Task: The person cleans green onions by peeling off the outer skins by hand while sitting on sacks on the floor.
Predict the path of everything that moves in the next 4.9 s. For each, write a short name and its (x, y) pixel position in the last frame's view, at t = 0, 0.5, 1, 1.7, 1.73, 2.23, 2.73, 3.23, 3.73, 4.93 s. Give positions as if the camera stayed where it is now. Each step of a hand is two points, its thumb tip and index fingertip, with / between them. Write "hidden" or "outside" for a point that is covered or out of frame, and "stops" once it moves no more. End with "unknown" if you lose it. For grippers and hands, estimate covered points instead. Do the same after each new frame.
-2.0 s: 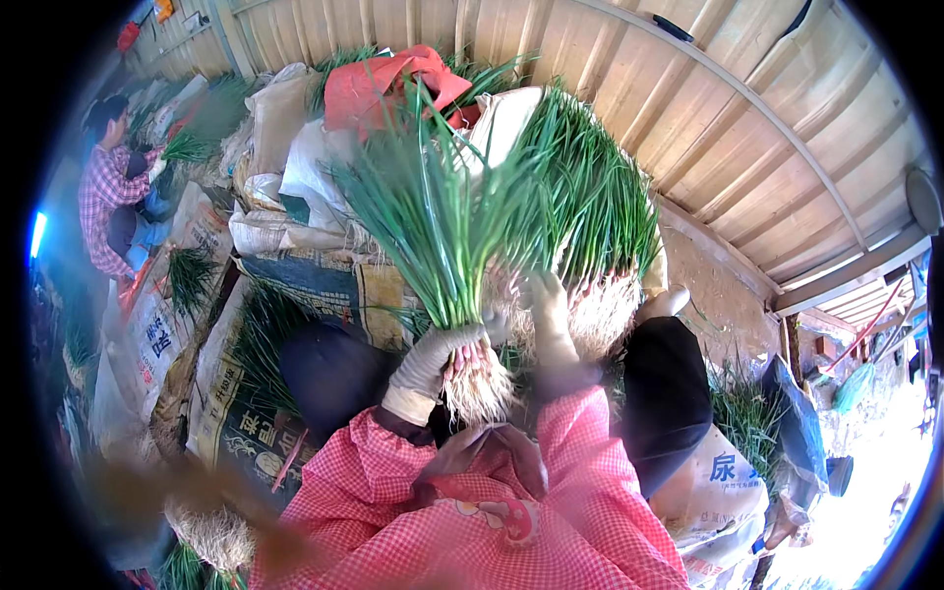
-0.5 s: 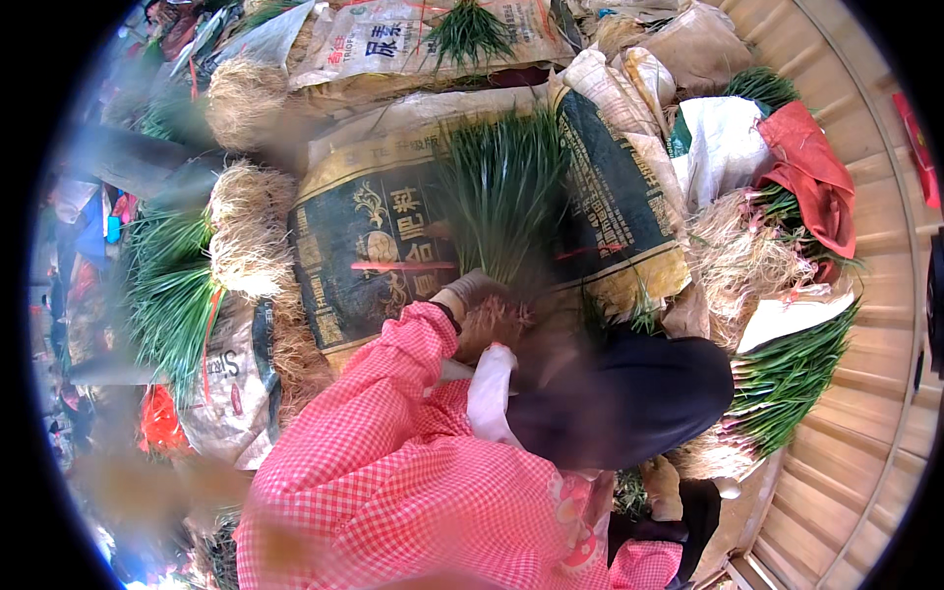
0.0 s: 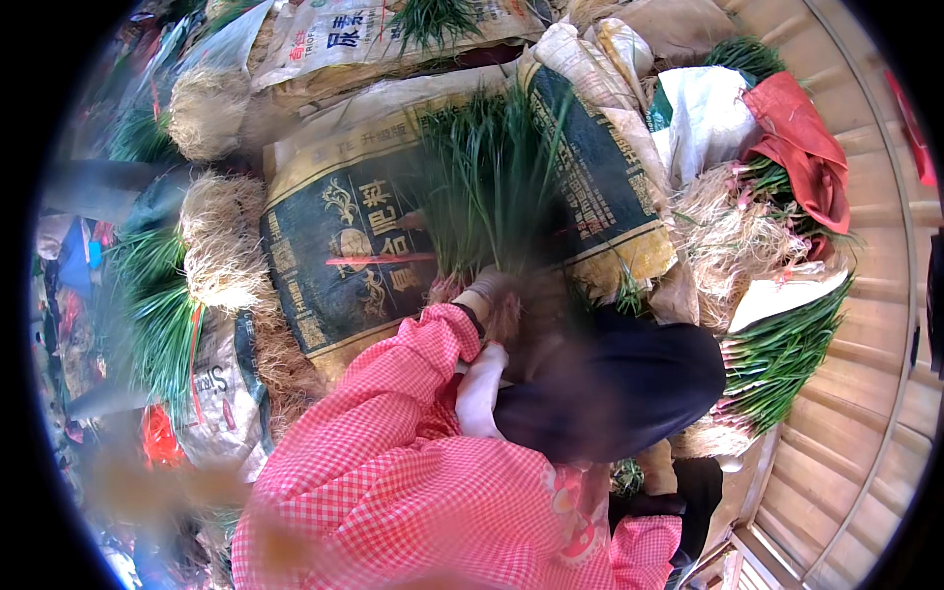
thick bunch of peeled green onions: (501, 209) (525, 223) (525, 223) hidden hidden hidden hidden hidden hidden hidden
large pile of unpeeled green onions: (767, 369) (767, 369) (767, 369) (767, 369) (768, 368) (781, 391) (773, 377) (765, 373) stops
left hand: (521, 282)/(515, 277) (486, 275)/(483, 266) (454, 239)/(445, 238) (687, 461)/(736, 442) (687, 454)/(734, 435) (709, 390)/(737, 371) (732, 439)/(740, 436) (757, 363)/(766, 361) (777, 350)/(800, 344) (766, 338)/(799, 331)
right hand: (630, 431)/(636, 423) (637, 431)/(639, 427) (721, 377)/(717, 373) (743, 405)/(750, 418) (744, 406)/(748, 417) (754, 375)/(770, 372) (718, 412)/(715, 418) (745, 444)/(741, 445) (785, 406)/(781, 398) (720, 456)/(713, 459)

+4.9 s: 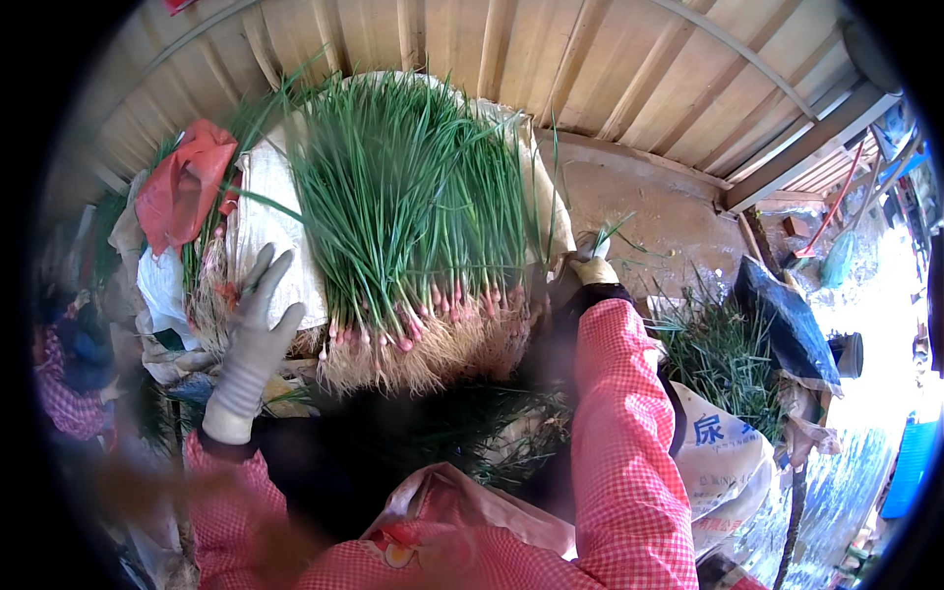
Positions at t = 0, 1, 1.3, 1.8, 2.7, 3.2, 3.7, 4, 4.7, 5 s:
gathered bunch of green onions: hidden hidden hidden hidden (306, 329) (334, 366) (352, 384) (352, 397) (373, 376) (296, 332)
left hand: (294, 308)/(287, 257) (315, 321)/(300, 266) (348, 344)/(338, 289) (371, 365)/(377, 347) (345, 374)/(365, 374) (358, 401)/(374, 417) (366, 418)/(386, 418) (365, 419)/(391, 431) (396, 423)/(385, 397) (332, 377)/(335, 368)
right hand: (580, 260)/(585, 267) (601, 238)/(593, 250) (547, 253)/(548, 251) (393, 297)/(403, 298) (388, 295)/(406, 290) (370, 346)/(372, 347) (441, 330)/(439, 341) (409, 371)/(393, 366) (403, 361)/(402, 353) (474, 347)/(474, 341)

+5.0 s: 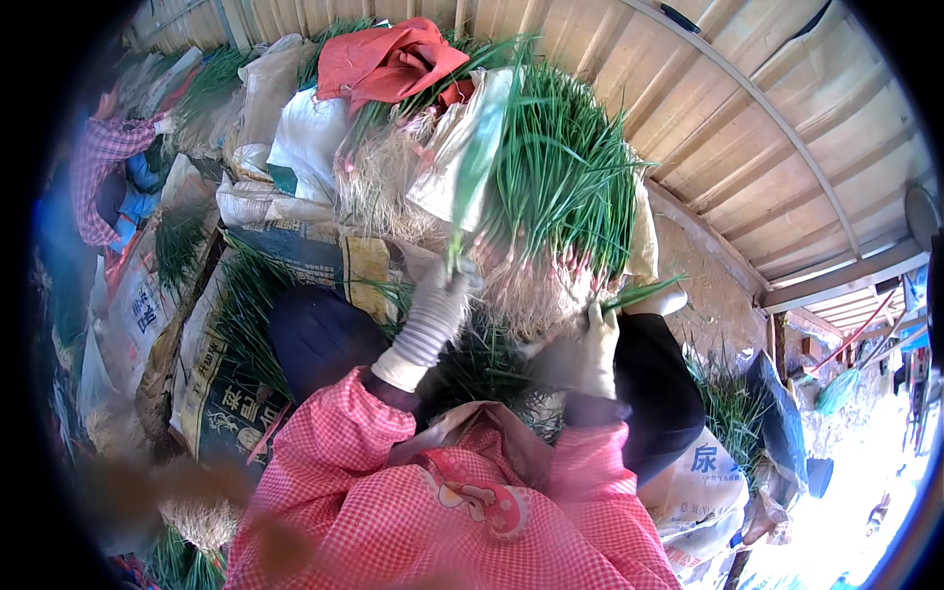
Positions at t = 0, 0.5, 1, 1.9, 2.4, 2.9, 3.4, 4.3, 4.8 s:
gathered bunch of green onions: (462, 221) (458, 222) (474, 243) (468, 247) (476, 245) (476, 250) (444, 228) (438, 214) (451, 229)
left hand: (475, 270)/(475, 267) (485, 275)/(494, 277) (497, 300)/(494, 314) (489, 298)/(500, 305) (497, 303)/(496, 316) (491, 306)/(496, 322) (468, 271)/(477, 275) (463, 261)/(473, 264) (480, 284)/(483, 286)
right hand: (575, 309)/(574, 306) (531, 247)/(539, 252) (520, 262)/(516, 266) (545, 247)/(543, 247) (545, 239)/(545, 237) (573, 244)/(569, 250) (527, 288)/(532, 275) (508, 288)/(523, 283) (486, 267)/(500, 266)

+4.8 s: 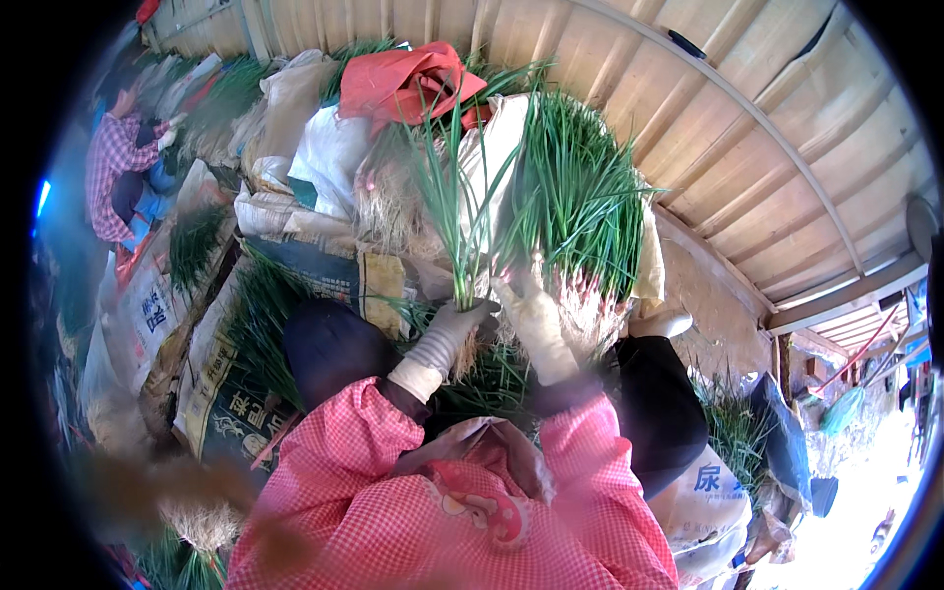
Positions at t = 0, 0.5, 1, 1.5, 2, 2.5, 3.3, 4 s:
gathered bunch of green onions: (462, 251) (463, 258) (461, 256) (461, 246) (462, 259) (447, 239) (453, 253) (478, 261)
left hand: (489, 304)/(491, 306) (494, 314)/(499, 326) (487, 307)/(493, 319) (486, 301)/(497, 300) (490, 314)/(496, 320) (467, 310)/(476, 302) (490, 305)/(494, 309) (502, 320)/(505, 317)
right hand: (495, 287)/(508, 286) (553, 267)/(543, 270) (545, 299)/(533, 305) (560, 252)/(562, 254) (504, 288)/(507, 288) (507, 281)/(512, 279) (539, 297)/(552, 287) (521, 295)/(515, 300)

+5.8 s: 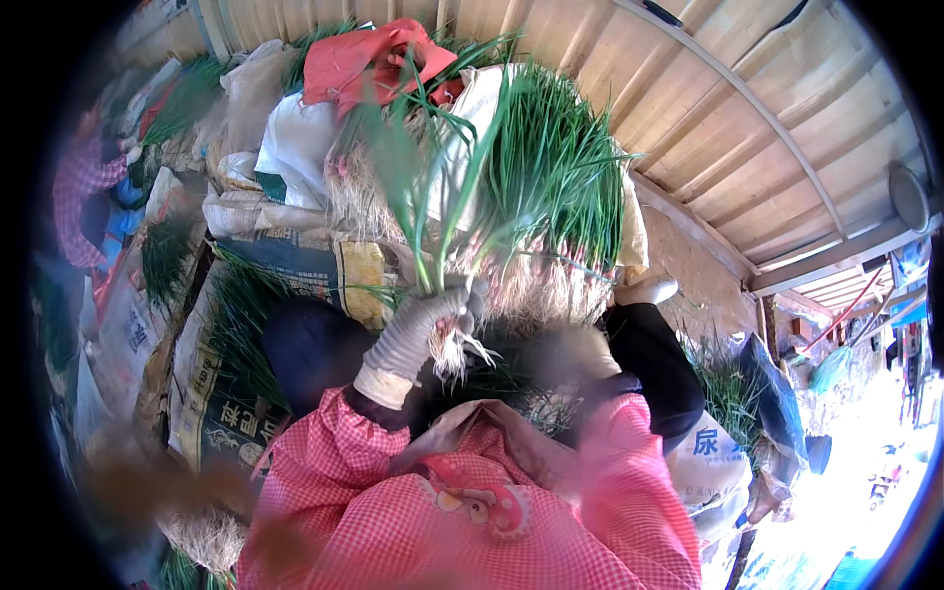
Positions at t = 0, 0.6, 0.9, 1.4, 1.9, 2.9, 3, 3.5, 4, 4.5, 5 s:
gathered bunch of green onions: (435, 243) (435, 238) (442, 244) (452, 248) (449, 250) (429, 247) (415, 238) (421, 223) (427, 238) (428, 238) (433, 233)
left hand: (464, 296)/(478, 291) (465, 289)/(466, 289) (469, 295)/(476, 299) (480, 305)/(485, 306) (470, 304)/(476, 307) (442, 290)/(459, 297) (439, 282)/(454, 281) (457, 280)/(468, 275) (465, 299)/(471, 292) (469, 299)/(473, 301) (468, 305)/(463, 305)
right hand: (564, 326)/(571, 321) (487, 262)/(485, 267) (483, 264)/(481, 269) (506, 268)/(499, 272) (531, 283)/(540, 268) (489, 321)/(494, 318) (526, 369)/(526, 354) (496, 261)/(502, 265) (495, 285)/(498, 280) (487, 281)/(486, 280) (470, 245)/(481, 234)

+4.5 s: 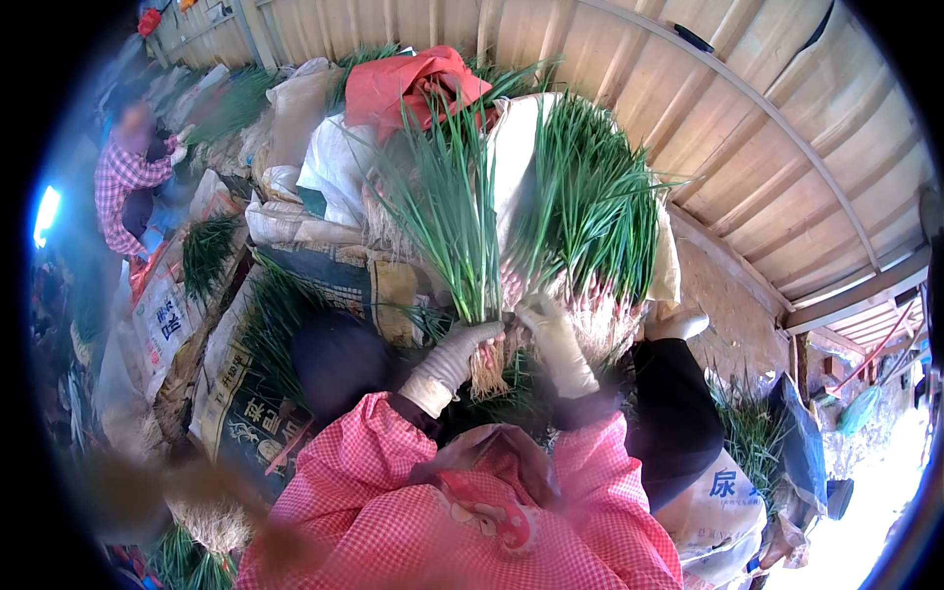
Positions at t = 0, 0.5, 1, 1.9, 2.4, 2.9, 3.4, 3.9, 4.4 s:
gathered bunch of green onions: (466, 263) (472, 257) (472, 268) (467, 262) (485, 267) (470, 269) (488, 271) (504, 276) (509, 277)
left hand: (501, 324)/(505, 327) (500, 330)/(496, 330) (496, 330)/(497, 334) (492, 326)/(496, 322) (509, 338)/(509, 343) (496, 322)/(502, 321) (510, 333)/(510, 338) (517, 346)/(512, 358) (517, 343)/(521, 356)
right hand: (521, 309)/(520, 307) (506, 273)/(518, 263) (601, 281)/(597, 284) (541, 371)/(545, 362) (534, 307)/(530, 307) (526, 332)/(541, 330) (533, 332)/(532, 334) (542, 305)/(526, 311) (554, 313)/(540, 318)

